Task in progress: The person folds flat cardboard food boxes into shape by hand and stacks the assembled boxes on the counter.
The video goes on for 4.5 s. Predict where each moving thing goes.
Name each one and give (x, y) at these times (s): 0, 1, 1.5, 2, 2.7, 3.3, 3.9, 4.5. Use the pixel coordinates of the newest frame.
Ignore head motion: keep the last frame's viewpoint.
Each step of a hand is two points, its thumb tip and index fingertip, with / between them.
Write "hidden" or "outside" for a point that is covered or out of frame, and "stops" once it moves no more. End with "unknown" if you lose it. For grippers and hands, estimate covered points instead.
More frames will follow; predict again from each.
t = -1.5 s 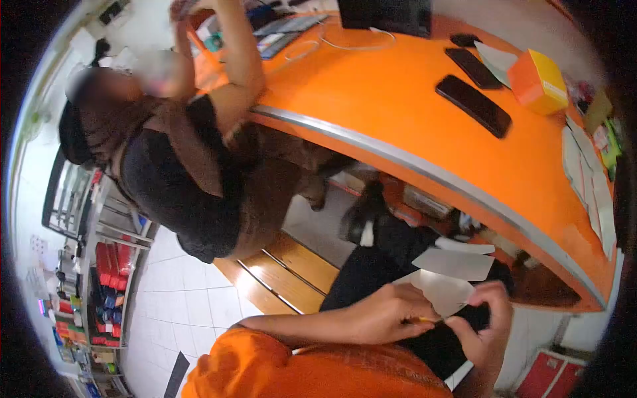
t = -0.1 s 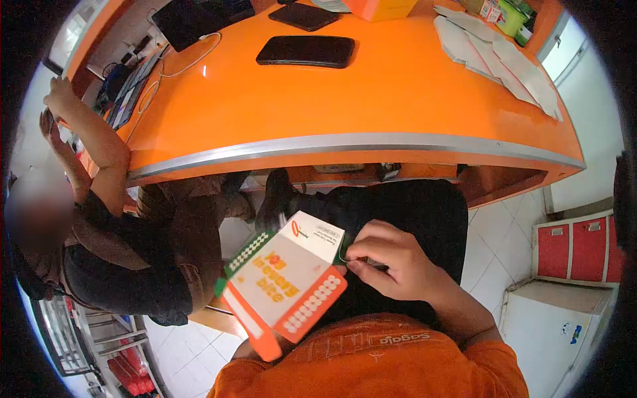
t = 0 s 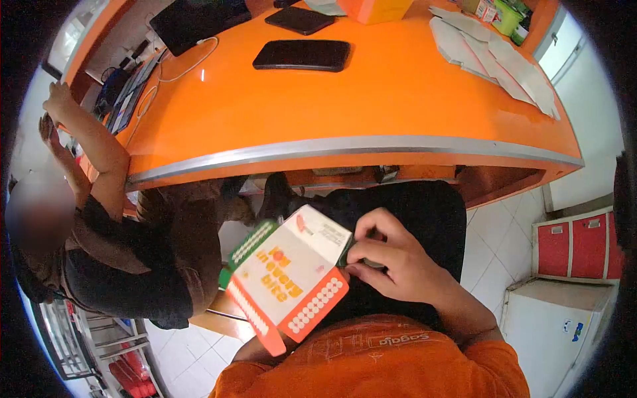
printed cardboard food box: (291, 273) (568, 214) outside outside outside hidden hidden hidden
stack of nested yellow and orange food boxes: (374, 9) outside (413, 19) (413, 27) (398, 29) (372, 1) stops
printed cardboard food box: hidden hidden hidden hidden (529, 70) (407, 250) (374, 271) (388, 296)
left hand: (346, 288)/(333, 248) outside (410, 31)/outside (402, 30)/outside (418, 17)/outside (440, 291)/(449, 277) (356, 276)/(356, 266) (360, 316)/(373, 306)
right hand: (352, 263)/(358, 251) (538, 171)/(522, 145) outside outside (532, 73)/(526, 56) (488, 276)/(488, 266) (373, 285)/(374, 278) (386, 319)/(375, 293)

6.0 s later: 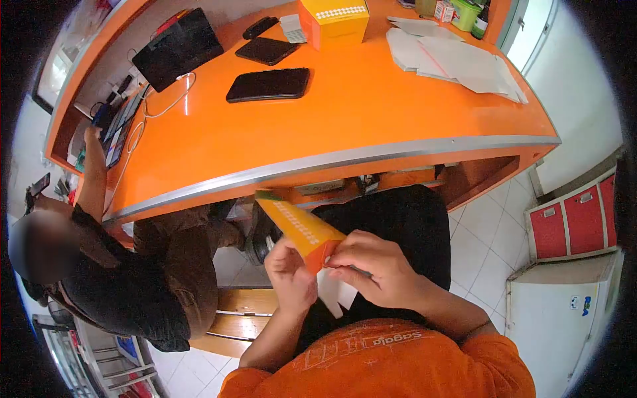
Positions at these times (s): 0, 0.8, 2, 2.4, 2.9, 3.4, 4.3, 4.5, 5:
printed cardboard food box: (315, 249) (318, 244) (357, 238) (351, 249) (361, 249) (364, 235) (307, 255) (313, 259) (288, 308)
left hand: (301, 268)/(310, 247) (319, 252)/(312, 257) (358, 275)/(347, 262) (334, 303)/(329, 274) (337, 278)/(340, 261) (344, 284)/(350, 272) (360, 288)/(350, 264) (319, 266)/(322, 265) (343, 299)/(338, 287)
right hand: (334, 271)/(335, 261) (346, 256)/(348, 247) (351, 265)/(378, 238) (390, 243)/(386, 228) (366, 269)/(363, 262) (359, 279)/(362, 267) (363, 273)/(362, 258) (355, 283)/(352, 269) (348, 280)/(348, 269)

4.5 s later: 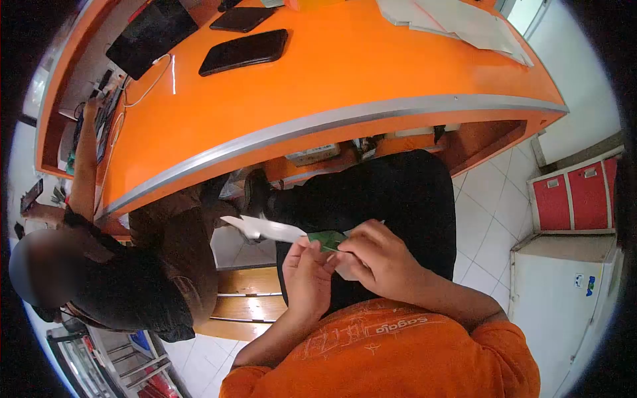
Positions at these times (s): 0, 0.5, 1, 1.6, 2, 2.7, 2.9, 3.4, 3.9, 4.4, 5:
stack of nested yellow and orange food boxes: (317, 3) (317, 3) (317, 3) (317, 3) outside (373, 31) (350, 53) stops
printed cardboard food box: (304, 237) (281, 292) (289, 251) (328, 217) (322, 227) (321, 223) (310, 224) (279, 239) (268, 232) (356, 13) (315, 18)
left hand: (311, 243)/(315, 242) (341, 276)/(334, 264) (351, 278)/(343, 249) (354, 278)/(351, 257) (331, 285)/(332, 264) (327, 287)/(334, 273) (326, 285)/(332, 272) (270, 319)/(273, 298) (29, 231)/(171, 65) outside outside
right hand: (351, 261)/(347, 247) (342, 259)/(341, 248) (348, 260)/(375, 245) outside unknown

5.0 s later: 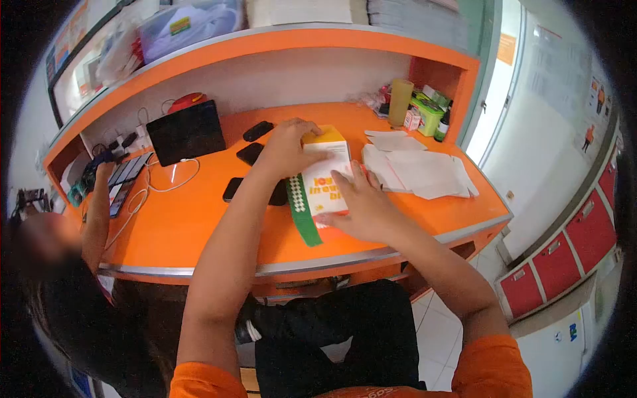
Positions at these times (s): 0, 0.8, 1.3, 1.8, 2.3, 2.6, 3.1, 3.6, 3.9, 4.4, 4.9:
printed cardboard food box: (426, 172) (426, 147) (336, 360) (333, 343) (329, 349) (328, 337) (313, 352) (308, 338) (310, 334) (337, 330) (335, 325)
left hand: (323, 154)/(315, 130) (377, 274)/(379, 257) (316, 360)/(324, 344) (310, 341)/(315, 334) (331, 374)/(342, 372) (309, 362)/(310, 352) (303, 326)/(291, 319) (314, 331)/(308, 324) (324, 339)/(314, 324) (322, 356)/(319, 355) (316, 357)/(316, 339)
right hand: (323, 217)/(342, 175) (498, 179)/(492, 176) (352, 342)/(349, 337) (330, 343)/(325, 334) (346, 373)/(333, 353) (338, 345)/(347, 328) (320, 341)/(321, 336) (326, 330)/(327, 323) (322, 334)/(329, 324) (363, 314)/(352, 287) (344, 348)/(344, 339)

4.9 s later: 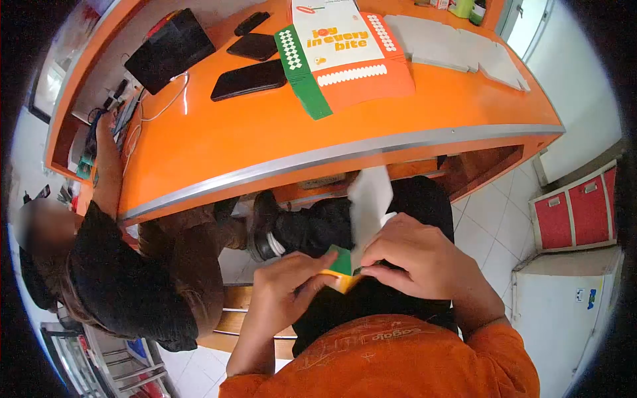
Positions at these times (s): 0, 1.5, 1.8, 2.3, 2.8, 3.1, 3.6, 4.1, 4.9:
printed cardboard food box: (358, 239) (365, 233) (378, 240) (316, 252) (303, 260) (279, 286) (284, 275) (347, 262) (342, 183)
left hand: (334, 283)/(333, 259) (348, 285)/(350, 280) (367, 310)/(370, 303) (372, 307)/(372, 297) (311, 262)/(329, 260) (310, 259)/(309, 247) (328, 294)/(326, 262) (337, 309)/(339, 296) (138, 206)/(114, 117)
right hand: (368, 277)/(367, 265) (363, 286)/(364, 276) (386, 310)/(362, 283) (349, 268)/(358, 240) (341, 274)/(344, 266) (339, 264)/(342, 259) (335, 280)/(353, 269) (350, 314)/(333, 297) (395, 260)/(392, 152)

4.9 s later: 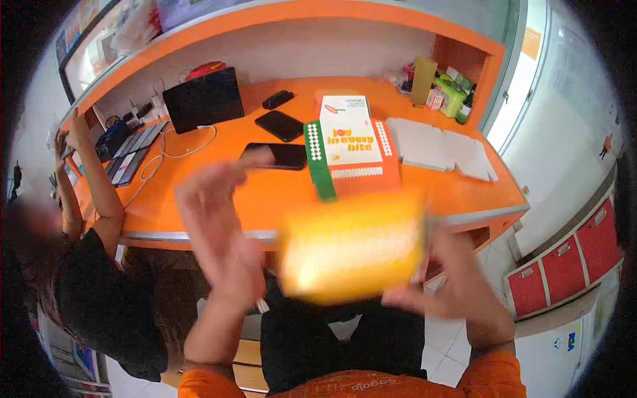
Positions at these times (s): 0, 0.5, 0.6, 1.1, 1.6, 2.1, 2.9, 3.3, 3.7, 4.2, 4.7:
printed cardboard food box: (353, 249) (357, 128) (355, 134) (344, 130) (337, 127) stops
printed cardboard food box: (442, 148) (442, 148) (442, 148) (442, 148) (423, 141) (415, 187) (355, 317) (349, 303) (349, 315) (361, 302) (361, 311)
left hand: (258, 233)/(224, 164) (327, 132)/(308, 110) (334, 138)/(314, 114) (349, 184)/(349, 146) (345, 164)/(339, 138) (418, 308)/(405, 234) (261, 343)/(305, 320) (316, 342)/(315, 320) (310, 340)/(319, 333) (346, 330)/(339, 303) (321, 295)/(326, 298)
right hand: (382, 299)/(385, 233) (361, 81)/(356, 89) (354, 82)/(350, 90) (365, 102)/(369, 91) (425, 159)/(422, 147) (440, 219)/(442, 205) (391, 283)/(387, 272) (387, 282)/(392, 273) (430, 269)/(395, 260) (377, 287)/(364, 271) (375, 274)/(345, 282)

